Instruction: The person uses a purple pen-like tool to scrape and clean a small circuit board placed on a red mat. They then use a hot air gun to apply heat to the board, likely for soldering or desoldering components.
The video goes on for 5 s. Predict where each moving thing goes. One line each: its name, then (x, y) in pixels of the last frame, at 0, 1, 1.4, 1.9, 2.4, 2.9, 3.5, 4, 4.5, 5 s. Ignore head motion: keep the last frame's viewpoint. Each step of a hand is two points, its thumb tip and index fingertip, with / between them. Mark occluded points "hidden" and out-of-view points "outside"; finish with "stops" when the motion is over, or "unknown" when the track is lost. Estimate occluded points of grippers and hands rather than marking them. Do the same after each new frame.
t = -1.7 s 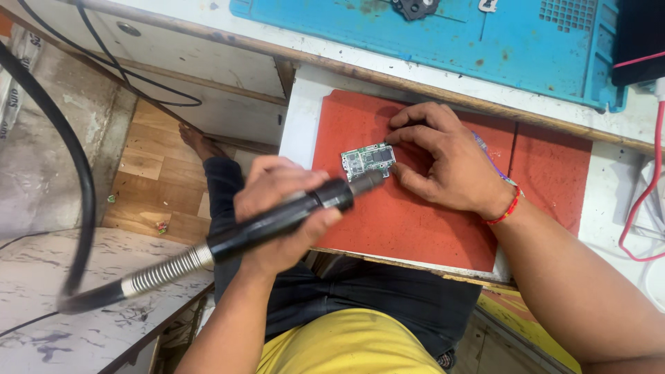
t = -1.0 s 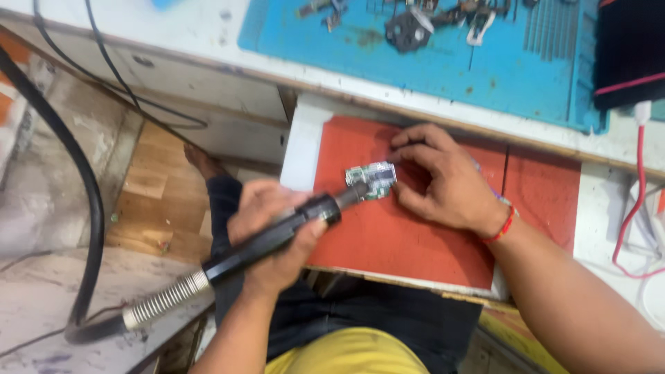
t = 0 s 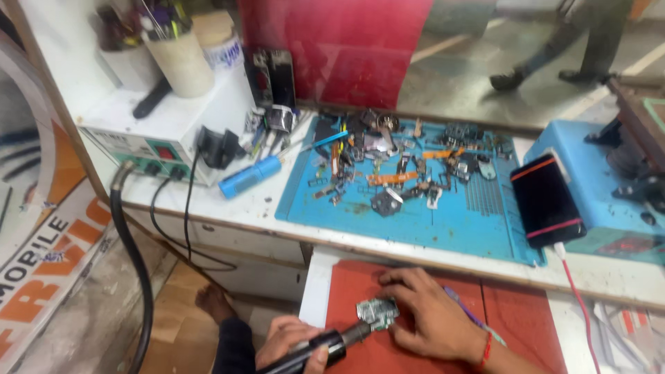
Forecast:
black hot air gun with hose: (303, 355) (285, 354) (280, 344) (292, 346) (284, 350) (287, 350) (278, 332) (276, 338) stops
small green circuit board: (377, 313) (370, 303) (369, 306) (370, 305) (373, 296) (370, 298) (371, 302) (366, 310) (360, 312) (360, 312)
left hand: (323, 336)/(314, 325) (316, 335)/(312, 322) (317, 327)/(311, 316) (326, 328)/(318, 315) (319, 323)/(308, 314) (321, 324)/(311, 311) (315, 316)/(305, 305) (314, 321)/(302, 310) (317, 328)/(305, 315) (317, 326)/(306, 313)
right hand: (397, 328)/(382, 294) (393, 318)/(376, 289) (393, 320)/(375, 289) (391, 320)/(375, 288) (387, 314)/(376, 283) (387, 315)/(374, 281) (386, 318)/(373, 287) (391, 313)/(377, 288) (385, 319)/(373, 295) (384, 314)/(372, 291)

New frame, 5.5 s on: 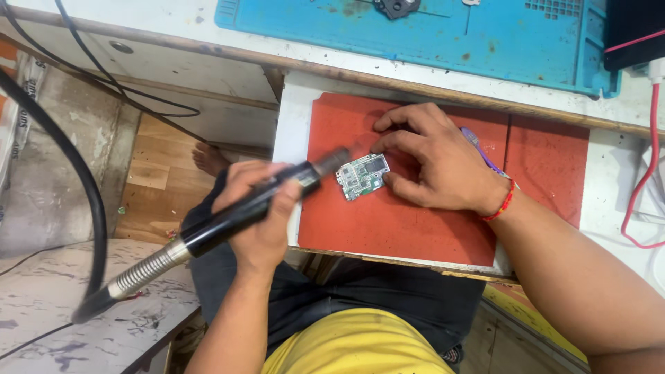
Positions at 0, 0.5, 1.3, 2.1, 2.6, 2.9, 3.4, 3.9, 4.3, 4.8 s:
black hot air gun with hose: (251, 208) (262, 211) (269, 221) (267, 233) (272, 228) (261, 216) (255, 216) (257, 200) (259, 201) (257, 185)
left hand: (301, 186)/(285, 170) (313, 193)/(296, 175) (316, 192)/(298, 177) (312, 216)/(301, 198) (318, 208)/(304, 189) (304, 195)/(292, 179) (304, 197)/(292, 181) (304, 184)/(295, 173) (305, 184)/(300, 173) (297, 179)/(296, 176)

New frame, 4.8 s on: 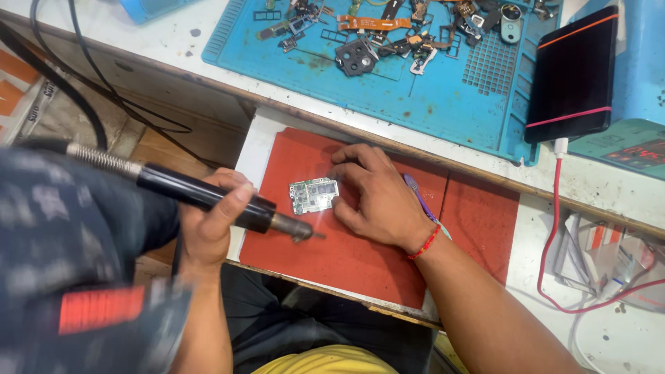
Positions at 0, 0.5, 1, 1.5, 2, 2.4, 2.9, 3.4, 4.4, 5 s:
black hot air gun with hose: (208, 196) (197, 188) (195, 202) (195, 225) (209, 236) (190, 212) (187, 214) (195, 214) (254, 214) (111, 25)
small green circuit board: (314, 195) (314, 196) (311, 197) (313, 198) (313, 199) (309, 197) (307, 198) (308, 197) (302, 172) (302, 172)
left hand: (245, 195)/(248, 194) (227, 183)/(233, 191) (231, 193)/(234, 198) (230, 201)/(230, 197) (240, 211)/(237, 203) (231, 193)/(227, 183) (229, 197)/(229, 185) (238, 199)/(231, 185) (226, 227)/(232, 192) (80, 63)/(102, 57)
right hand: (338, 202)/(332, 176) (339, 202)/(333, 177) (337, 201)/(331, 175) (336, 204)/(329, 178) (339, 204)/(329, 178) (333, 201)/(326, 174) (331, 202)/(324, 175) (333, 203)/(325, 176) (295, 226)/(286, 174) (449, 252)/(469, 220)

